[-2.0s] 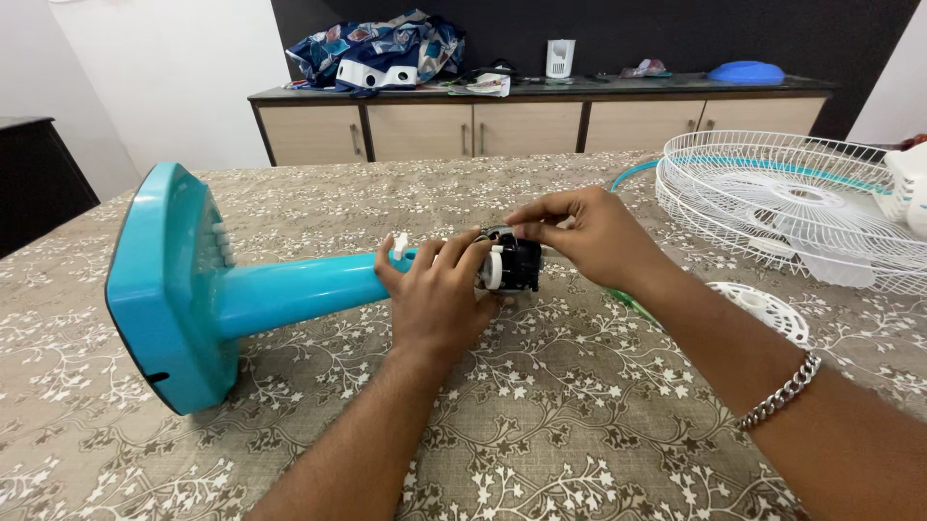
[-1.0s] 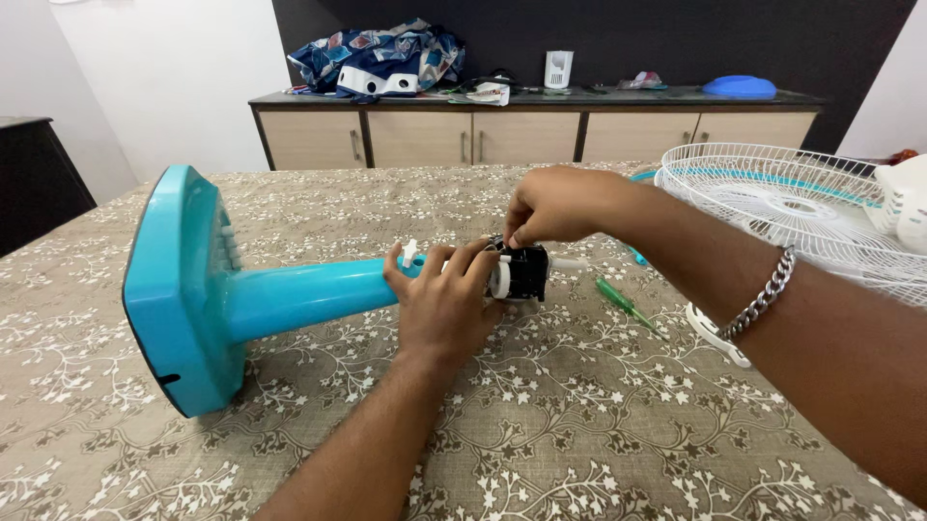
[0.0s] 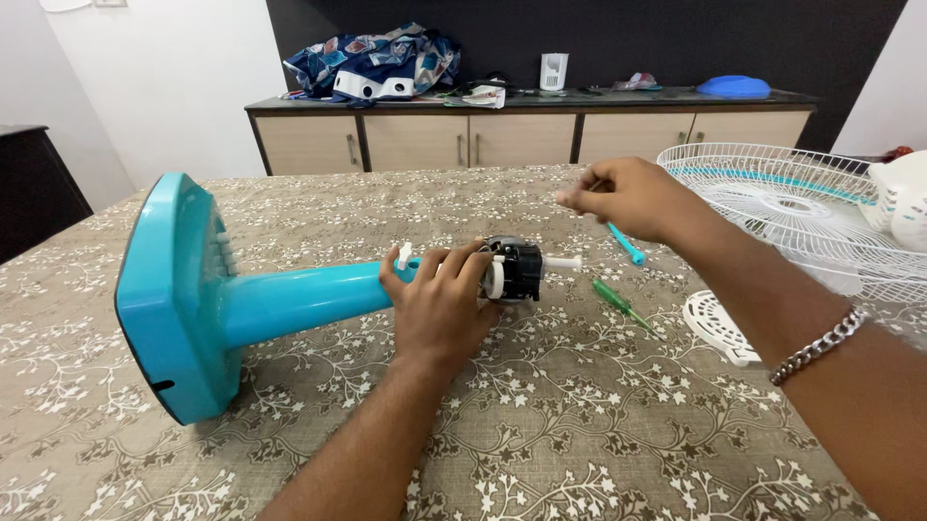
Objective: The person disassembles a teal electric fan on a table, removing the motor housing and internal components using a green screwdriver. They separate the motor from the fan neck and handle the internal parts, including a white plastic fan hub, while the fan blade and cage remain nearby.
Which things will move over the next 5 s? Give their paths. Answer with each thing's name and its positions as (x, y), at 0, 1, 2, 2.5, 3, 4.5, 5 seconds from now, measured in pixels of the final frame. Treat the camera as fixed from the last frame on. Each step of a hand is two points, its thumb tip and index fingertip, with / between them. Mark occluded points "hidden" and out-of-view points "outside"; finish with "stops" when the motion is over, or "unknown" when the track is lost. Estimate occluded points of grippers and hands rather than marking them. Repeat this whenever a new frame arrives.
green screwdriver: (621, 305) (602, 174) (549, 239) (555, 234) (553, 231) hidden hidden
right hand: (563, 207)/(582, 211) (604, 173)/(606, 166) (529, 253)/(555, 223) (538, 247)/(563, 219) (534, 244)/(559, 219) (528, 235)/(514, 214) (515, 260)/(502, 226)

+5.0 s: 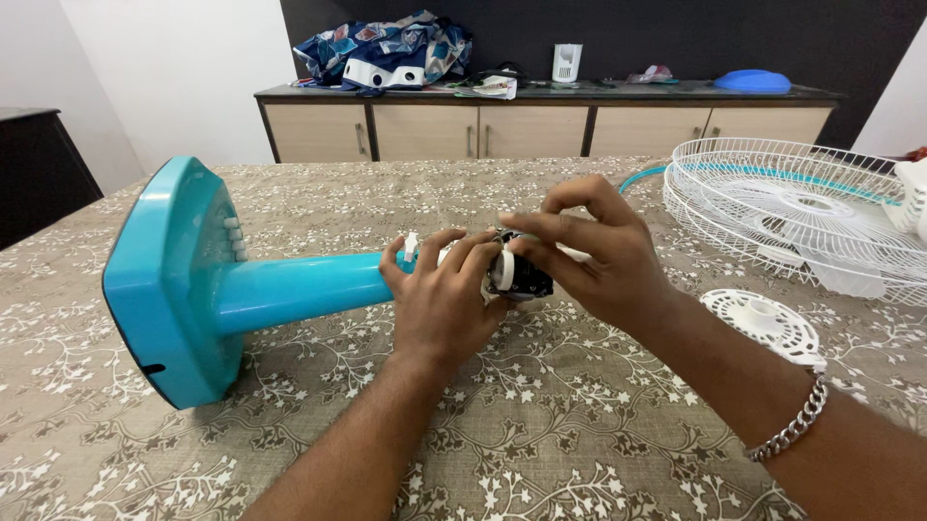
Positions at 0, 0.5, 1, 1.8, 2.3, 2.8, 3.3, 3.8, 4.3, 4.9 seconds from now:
green screwdriver: hidden (535, 237) (533, 240) hidden hidden (524, 242) (541, 230) (545, 230) (552, 260) (541, 220)
right hand: (524, 251)/(512, 215) (534, 260)/(516, 225) (538, 264)/(521, 226) (536, 254)/(524, 227) (529, 260)/(515, 232) (535, 253)/(523, 224) (547, 243)/(535, 201) (543, 243)/(534, 208) (531, 282)/(525, 226) (546, 226)/(527, 176)

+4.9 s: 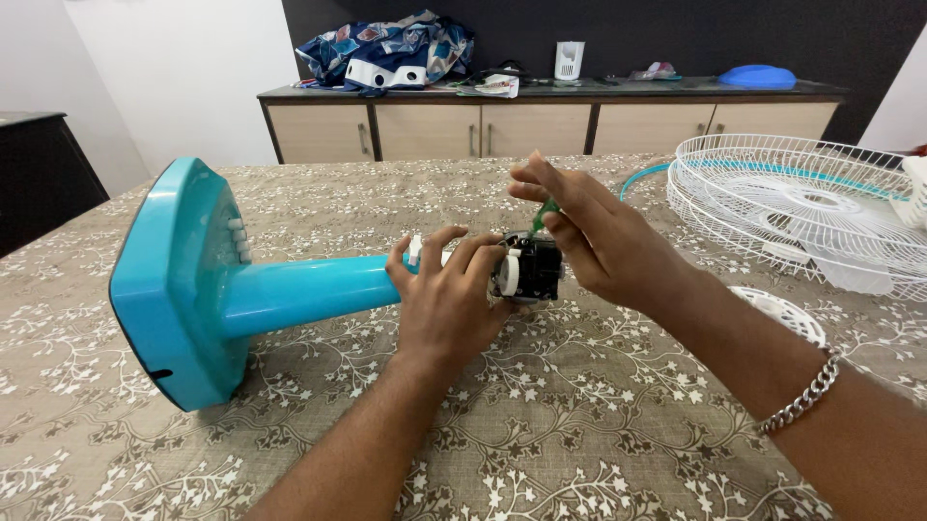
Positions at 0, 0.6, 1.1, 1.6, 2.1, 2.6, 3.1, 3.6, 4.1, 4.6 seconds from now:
green screwdriver: (542, 219) hidden hidden hidden (535, 239) (633, 230) (645, 295) hidden hidden hidden
teal fan stand: (243, 292) (243, 291) (242, 291) (240, 292) (241, 291) (248, 289) (247, 288) (243, 299) (251, 301) (241, 269)
fan motor with black gearbox: (532, 268) (529, 272) (526, 272) (526, 273) (527, 272) (528, 276) (527, 274) (520, 294) (521, 295) (527, 307)
left hand: (516, 306)/(500, 254) (516, 303)/(498, 248) (515, 303)/(498, 246) (517, 302)/(498, 251) (508, 303)/(497, 251) (504, 310)/(503, 264) (503, 330)/(505, 258) (416, 244)/(388, 254) (360, 257)/(383, 289) (363, 242)/(384, 261)
right hand: (548, 224)/(527, 174) (521, 255)/(506, 238) (524, 268)/(502, 259) (519, 271)/(512, 242) (512, 261)/(525, 228) (613, 177)/(618, 186) (615, 264)/(628, 265) (538, 243)/(536, 297) (529, 233)/(507, 272) (536, 237)/(522, 248)

